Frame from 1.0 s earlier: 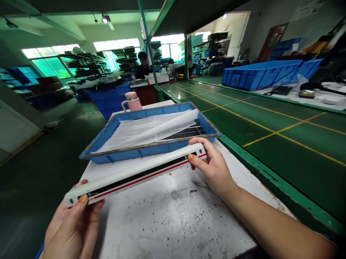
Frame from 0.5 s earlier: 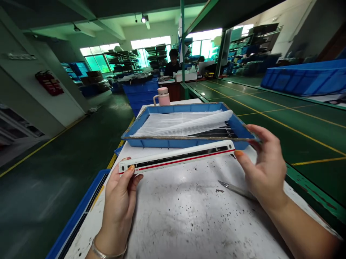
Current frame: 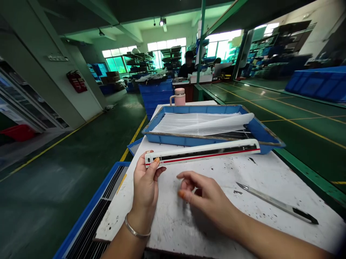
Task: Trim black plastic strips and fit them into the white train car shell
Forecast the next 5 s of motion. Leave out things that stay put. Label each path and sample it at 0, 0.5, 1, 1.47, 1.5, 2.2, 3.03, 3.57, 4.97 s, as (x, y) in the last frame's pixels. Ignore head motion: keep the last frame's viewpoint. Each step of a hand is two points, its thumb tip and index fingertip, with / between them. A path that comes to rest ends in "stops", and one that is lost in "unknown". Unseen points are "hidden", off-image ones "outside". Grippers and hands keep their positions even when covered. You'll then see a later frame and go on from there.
white train car shell with red stripe: (201, 153) (202, 153) (200, 153) (198, 152) (198, 152) (196, 153) (197, 153) (199, 155) (194, 157)
left hand: (159, 157)/(154, 150) (160, 158)/(154, 149) (158, 157)/(152, 151) (156, 157)/(152, 155) (157, 156)/(153, 155) (155, 157)/(150, 154) (156, 157)/(150, 150) (154, 159)/(144, 149) (152, 163)/(141, 151)
right hand: (180, 191)/(177, 179) (195, 153)/(193, 158) (216, 150)/(209, 153) (239, 145)/(233, 148) (240, 145)/(234, 147) (252, 145)/(245, 150) (253, 147)/(243, 150) (259, 150)/(247, 148) (253, 152)/(249, 151)

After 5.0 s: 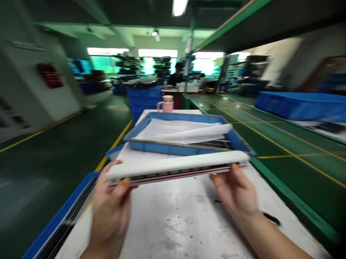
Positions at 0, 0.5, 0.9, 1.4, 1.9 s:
white train car shell with red stripe: (178, 168) (190, 167) (182, 164) (172, 171) (172, 177)
right hand: (233, 163)/(229, 162) (247, 167)/(236, 160) (232, 161)/(226, 154) (202, 176)/(203, 167) (203, 178)/(201, 168)

